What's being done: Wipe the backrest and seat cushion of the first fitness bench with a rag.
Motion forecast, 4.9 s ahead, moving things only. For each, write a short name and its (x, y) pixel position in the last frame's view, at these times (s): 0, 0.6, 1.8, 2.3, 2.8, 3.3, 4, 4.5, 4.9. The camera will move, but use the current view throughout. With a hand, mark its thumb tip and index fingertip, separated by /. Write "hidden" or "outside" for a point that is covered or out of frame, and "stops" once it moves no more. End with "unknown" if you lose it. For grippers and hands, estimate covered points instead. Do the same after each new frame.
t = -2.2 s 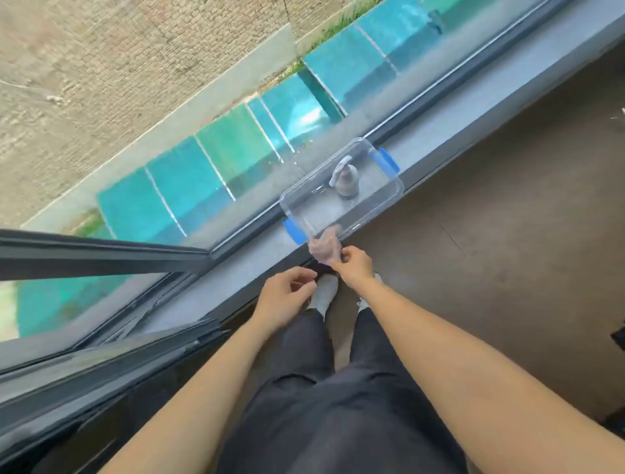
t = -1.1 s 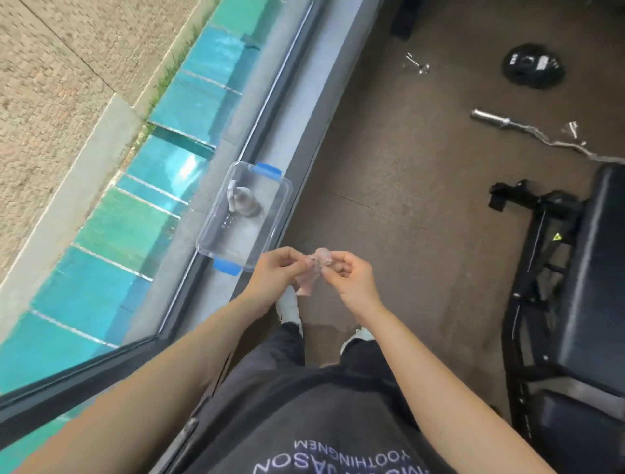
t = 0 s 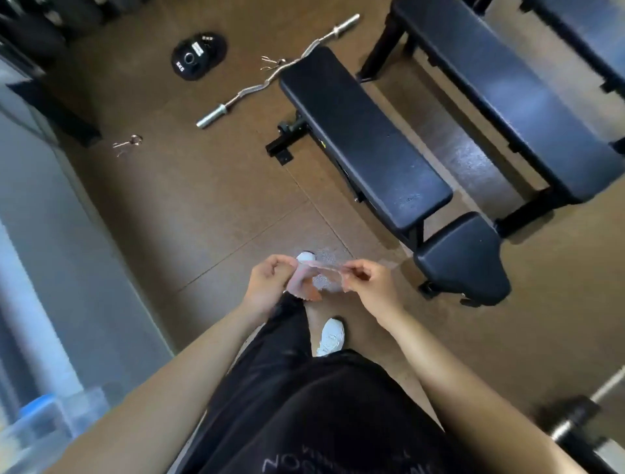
pink striped rag: (311, 277) (443, 244) (479, 279) (485, 257) (466, 259) (471, 244) (446, 244) (449, 246) (456, 237)
left hand: (291, 267)/(295, 269) (423, 218)/(420, 220) (444, 272)/(447, 269) (434, 268)/(432, 242) (438, 269)/(431, 243) (435, 270)/(434, 243) (421, 254)/(423, 240) (447, 257)/(445, 236) (461, 237)/(452, 224)
right hand: (344, 277)/(342, 270) (464, 258)/(461, 254) (466, 284)/(479, 276) (478, 259)/(497, 251) (448, 265)/(460, 250) (457, 245)/(469, 234) (431, 254)/(441, 236) (459, 280)/(480, 266) (457, 281)/(479, 263)

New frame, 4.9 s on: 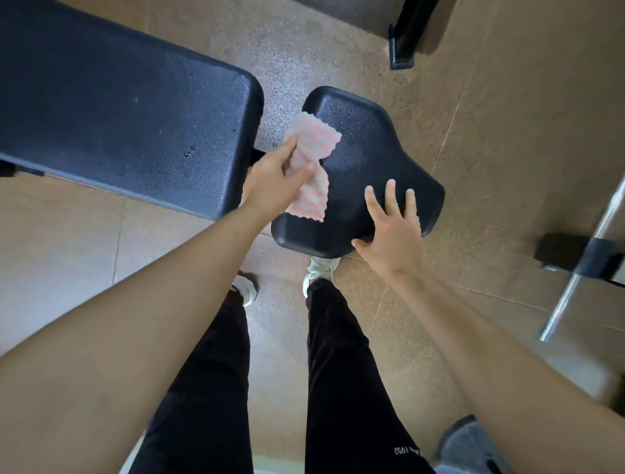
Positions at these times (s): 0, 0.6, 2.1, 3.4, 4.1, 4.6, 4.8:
pink striped rag: (311, 164) (348, 112) (419, 193) (242, 236) (184, 157) (169, 165) (156, 162)
left hand: (314, 166)/(293, 140) (356, 114)/(359, 90) (344, 234)/(339, 189) (180, 240)/(170, 209) (174, 210)/(172, 171) (161, 225)/(155, 189) (151, 214)/(147, 186)
right hand: (355, 241)/(372, 187) (352, 242)/(373, 189) (425, 207)/(438, 182) (236, 251)/(255, 262) (199, 184)/(207, 158) (209, 133)/(202, 130) (180, 182)/(168, 162)

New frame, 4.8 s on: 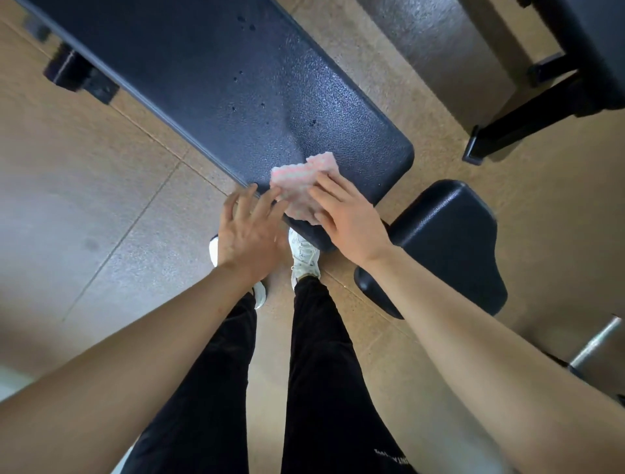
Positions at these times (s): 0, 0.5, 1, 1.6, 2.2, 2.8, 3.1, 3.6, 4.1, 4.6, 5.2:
pink striped rag: (306, 186) (355, 133) (310, 182) (305, 59) (227, 119) (182, 45) (145, 71) outside outside outside outside
left hand: (279, 228)/(281, 199) (258, 216)/(255, 176) (258, 220)/(256, 177) (227, 183)/(211, 136) (170, 159)/(146, 103) (143, 135)/(129, 84) (88, 121)/(75, 80) (83, 72)/(55, 7) (75, 61)/(54, 6) (15, 16)/outside outside
right hand: (320, 212)/(315, 190) (346, 164)/(363, 131) (294, 237)/(287, 195) (300, 98)/(300, 61) (233, 163)/(218, 132) (169, 94)/(163, 56) (151, 121)/(133, 91) outside (130, 32)/outside outside outside

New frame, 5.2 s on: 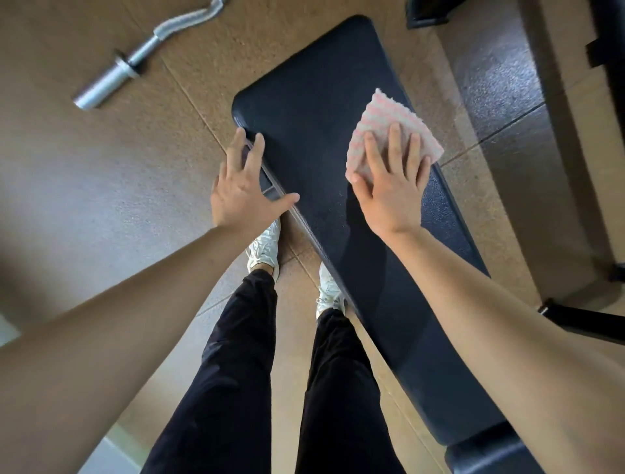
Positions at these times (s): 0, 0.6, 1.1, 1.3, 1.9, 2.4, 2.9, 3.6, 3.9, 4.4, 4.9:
pink striped rag: (389, 139) (339, 133) (280, 102) (257, 114) (296, 103) outside (334, 28) (412, 63) (430, 118) (471, 213) (514, 308)
left hand: (297, 196)/(258, 135) (266, 186)/(256, 136) (225, 167)/(219, 131) (212, 149)/(207, 117) (294, 109)/(281, 54) outside (343, 93)/(326, 29) (406, 126)/(413, 84) (417, 169)/(431, 136) (442, 259)/(461, 224) (486, 346)/(509, 311)
right hand: (357, 174)/(373, 137) (326, 171)/(324, 136) (256, 131)/(250, 91) (263, 134)/(249, 95) (336, 177)/(379, 131) (342, 182)/(380, 130) (354, 186)/(388, 140) (358, 219)/(409, 174) (371, 227)/(413, 191) (427, 315)/(474, 317) (444, 397)/(471, 399)

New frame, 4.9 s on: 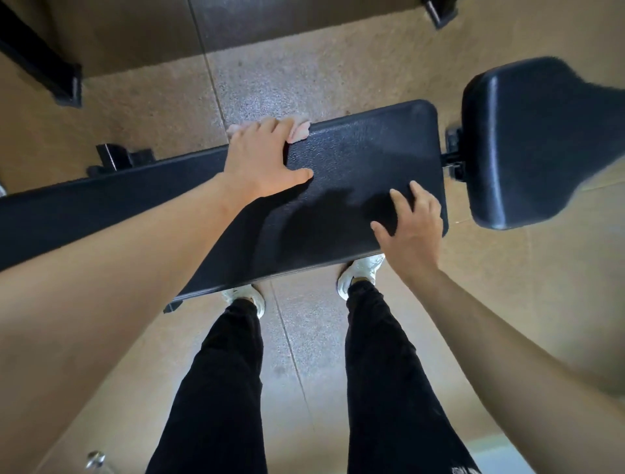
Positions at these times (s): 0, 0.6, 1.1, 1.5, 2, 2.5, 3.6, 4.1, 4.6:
pink striped rag: (278, 128) (428, 99) (452, 161) (448, 169) (445, 233) (424, 246) (204, 297) (138, 315) (128, 312)
left hand: (312, 172)/(292, 128) (430, 173)/(434, 116) (431, 231)/(451, 199) (382, 247)/(388, 201) (378, 248)/(388, 202) (384, 248)/(389, 203) (166, 326)/(154, 300) (136, 319)/(152, 318) (117, 314)/(130, 312)
right hand: (375, 224)/(393, 193) (422, 247)/(428, 221) (468, 189)/(473, 159) (448, 199)/(452, 163) (446, 229)/(445, 238) (430, 238)/(427, 237) (199, 298)/(201, 296) (132, 318)/(140, 330) (115, 301)/(87, 272)

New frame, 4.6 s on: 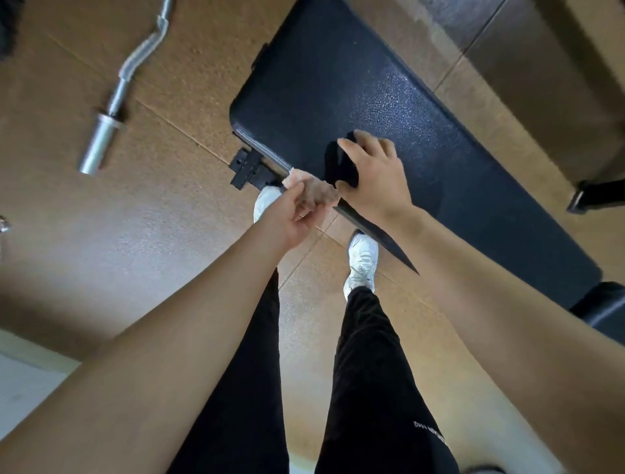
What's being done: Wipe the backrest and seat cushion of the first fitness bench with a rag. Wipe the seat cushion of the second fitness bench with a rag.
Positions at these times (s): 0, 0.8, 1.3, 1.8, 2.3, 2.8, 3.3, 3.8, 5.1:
pink striped rag: (312, 192) (284, 39) (224, 26) hidden hidden hidden hidden outside outside
left hand: (307, 185)/(309, 191) (279, 32)/(276, 25) (213, 33)/(211, 22) unknown
right hand: (340, 183)/(343, 140) (334, 174)/(339, 117) (284, 97)/(306, 78) outside unknown

